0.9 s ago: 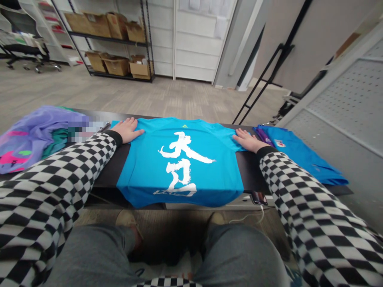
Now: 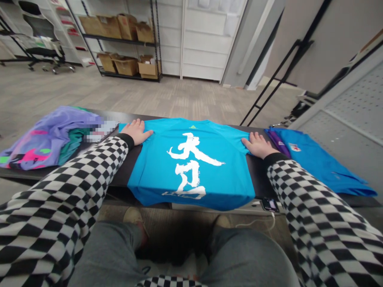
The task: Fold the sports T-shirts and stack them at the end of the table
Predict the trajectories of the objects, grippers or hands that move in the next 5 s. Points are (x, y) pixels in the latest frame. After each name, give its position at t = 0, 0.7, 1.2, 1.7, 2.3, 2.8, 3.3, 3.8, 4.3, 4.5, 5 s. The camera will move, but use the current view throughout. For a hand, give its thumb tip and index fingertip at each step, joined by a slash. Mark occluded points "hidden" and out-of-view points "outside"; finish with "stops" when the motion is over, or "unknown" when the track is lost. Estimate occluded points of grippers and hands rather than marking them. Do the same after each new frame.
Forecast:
left hand: (152, 130)/(144, 121) (185, 155)/(181, 140) (182, 157)/(177, 142) (174, 171)/(167, 151) (168, 163)/(159, 145) (170, 162)/(164, 148) (176, 167)/(170, 148) (178, 194)/(181, 165) (171, 193)/(175, 163) (174, 193)/(177, 162) (152, 194)/(157, 166)
right hand: (242, 138)/(250, 133) (199, 155)/(203, 142) (212, 159)/(215, 146) (204, 172)/(209, 155) (217, 164)/(223, 152) (215, 164)/(223, 150) (213, 165)/(220, 152) (196, 195)/(195, 167) (205, 195)/(206, 165) (203, 195)/(205, 164) (224, 197)/(225, 169)

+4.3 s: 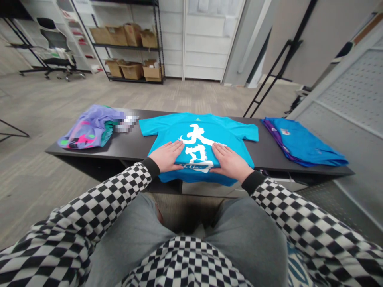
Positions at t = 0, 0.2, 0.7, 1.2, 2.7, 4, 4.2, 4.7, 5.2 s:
turquoise sports T-shirt with white calligraphy: (198, 147) (198, 147) (198, 147) (198, 147) hidden (194, 155) (192, 153) (192, 150) (188, 150)
left hand: (184, 168)/(185, 146) (186, 168)/(187, 145) (169, 169)/(172, 148) (167, 159)/(169, 146) (204, 154)/(210, 146) (194, 173)/(200, 172) (194, 172)/(201, 171) (219, 186)/(223, 185) (235, 173)/(229, 180)
right hand: (210, 170)/(210, 146) (209, 170)/(210, 145) (226, 171)/(226, 149) (241, 152)/(242, 139) unknown

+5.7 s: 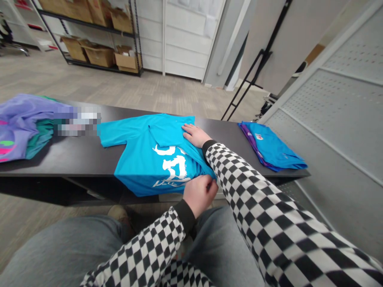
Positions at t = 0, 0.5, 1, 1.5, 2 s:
left hand: (213, 181)/(210, 190) (206, 173)/(203, 184) (196, 198)/(197, 192) (197, 197)/(199, 193) unknown

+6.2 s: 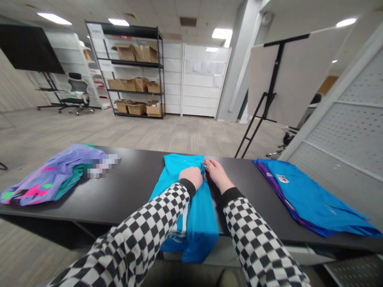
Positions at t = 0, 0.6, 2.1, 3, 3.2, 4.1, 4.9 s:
turquoise sports T-shirt with white calligraphy: (193, 203) (192, 205) (174, 215) (186, 200) (186, 201) (184, 203) (185, 206)
left hand: (199, 173)/(199, 176) (207, 180)/(202, 178) (145, 246)/(136, 263) (169, 170)/(171, 165) (171, 164)/(172, 159) (176, 156)/(176, 157) (176, 155)/(175, 156)

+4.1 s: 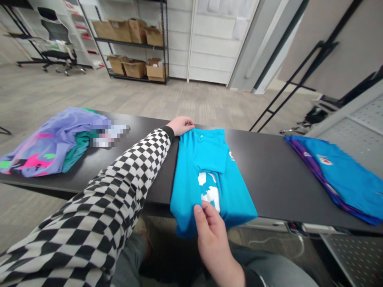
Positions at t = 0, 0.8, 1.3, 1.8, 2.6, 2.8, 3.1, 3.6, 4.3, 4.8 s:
turquoise sports T-shirt with white calligraphy: (206, 180) (208, 183) (209, 179) (208, 178) (210, 184) (211, 183) (210, 182) (208, 186) (205, 191) (210, 234)
left hand: (194, 128)/(193, 129) (193, 127)/(192, 128) (193, 127)/(191, 128) (195, 131)/(195, 129) (180, 202)/(183, 183) (176, 200)/(180, 183) (174, 198)/(181, 183) (167, 214)/(168, 218) (190, 240)/(186, 222) outside/(169, 279)
right hand: (194, 206)/(191, 212) (193, 228)/(190, 232) (187, 232)/(189, 234) (184, 231)/(187, 227) (202, 215)/(201, 224) (196, 218)/(203, 227) (205, 217)/(212, 232) (234, 228)/(240, 231) (212, 252)/(209, 229) outside/(241, 277)

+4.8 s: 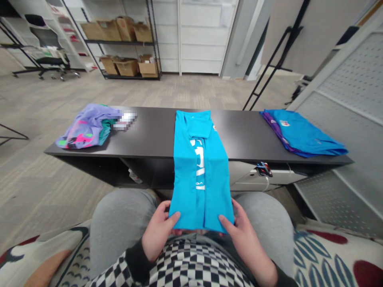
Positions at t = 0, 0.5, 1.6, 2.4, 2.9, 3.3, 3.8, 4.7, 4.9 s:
turquoise sports T-shirt with white calligraphy: (200, 169) (204, 174) (197, 136) (196, 132) (198, 139) (207, 145) (197, 141) (197, 128) (197, 129)
left hand: (182, 209)/(178, 202) (165, 223)/(183, 217) (178, 110)/(177, 106) (180, 161)/(187, 151) (175, 161)/(183, 159) (173, 123)/(173, 126) (184, 114)/(181, 113) (180, 146)/(183, 145) (179, 139)/(183, 139)
right hand: (221, 213)/(224, 198) (243, 231)/(231, 218) (207, 109)/(206, 109) (216, 162)/(207, 148) (223, 161)/(214, 159) (242, 125)/(241, 129) (206, 114)/(210, 115) (214, 141)/(217, 138) (215, 136)/(219, 134)

